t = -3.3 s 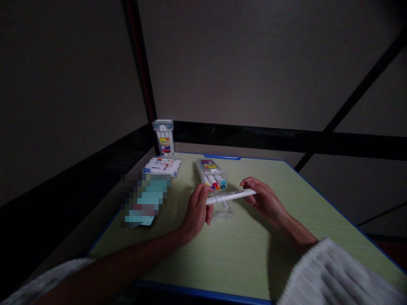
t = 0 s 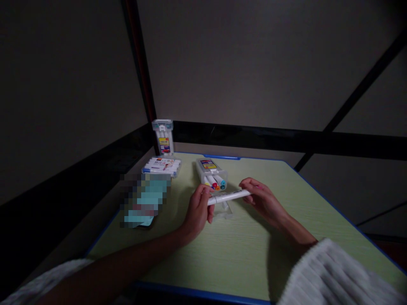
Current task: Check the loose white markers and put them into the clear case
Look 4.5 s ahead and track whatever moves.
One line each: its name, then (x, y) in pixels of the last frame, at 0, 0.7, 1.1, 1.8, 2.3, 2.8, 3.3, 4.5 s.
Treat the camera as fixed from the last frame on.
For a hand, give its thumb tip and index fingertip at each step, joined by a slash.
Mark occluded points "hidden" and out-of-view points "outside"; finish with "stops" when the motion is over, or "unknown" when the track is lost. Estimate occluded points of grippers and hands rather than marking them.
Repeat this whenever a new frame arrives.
left hand: (210, 186)/(214, 195) (215, 192)/(212, 191) (215, 191)/(213, 191) (213, 189)/(214, 195) (211, 190)/(214, 198) (212, 191)/(213, 198) (216, 192)/(211, 191) (209, 191)/(212, 191)

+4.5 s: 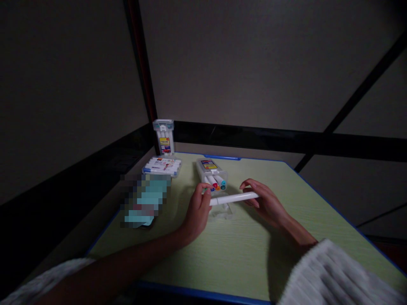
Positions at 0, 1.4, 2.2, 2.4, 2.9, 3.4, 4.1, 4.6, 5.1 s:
left hand: (210, 191)/(213, 191) (212, 189)/(213, 192) (212, 186)/(213, 194) (211, 186)/(214, 195) (207, 187)/(212, 195) (211, 190)/(212, 194) (215, 191)/(213, 191) (216, 195)/(212, 191) (218, 199)/(214, 192)

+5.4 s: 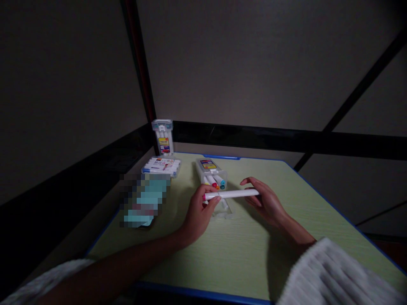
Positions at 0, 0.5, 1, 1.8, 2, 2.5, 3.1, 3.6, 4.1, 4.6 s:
left hand: (218, 197)/(215, 194) (212, 186)/(222, 198) (210, 185)/(220, 195) (215, 189)/(214, 193) (215, 189)/(214, 193) (215, 191)/(212, 191) (215, 194)/(209, 187) (215, 192)/(216, 193) (211, 186)/(216, 197) (208, 187)/(213, 197)

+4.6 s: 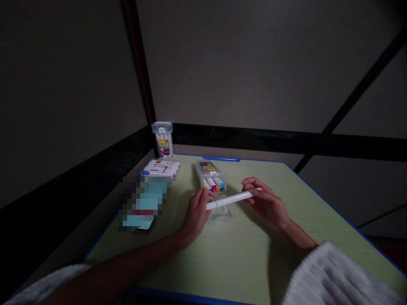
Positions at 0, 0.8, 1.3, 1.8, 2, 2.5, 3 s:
white marker with pink ends: (231, 199) (232, 196) (232, 194) (233, 194) (233, 193) (238, 189) (240, 186)
left hand: (208, 190)/(213, 200) (214, 193)/(210, 193) (213, 193)/(208, 190) (214, 196)/(207, 190) (213, 197)/(207, 190) (212, 194)/(204, 190) (209, 194)/(204, 190)
right hand: (251, 189)/(246, 186) (249, 186)/(245, 188) (249, 188)/(245, 188) (247, 189)/(245, 188) (248, 189)/(245, 188) (264, 183)/(258, 185) (249, 192)/(247, 189)

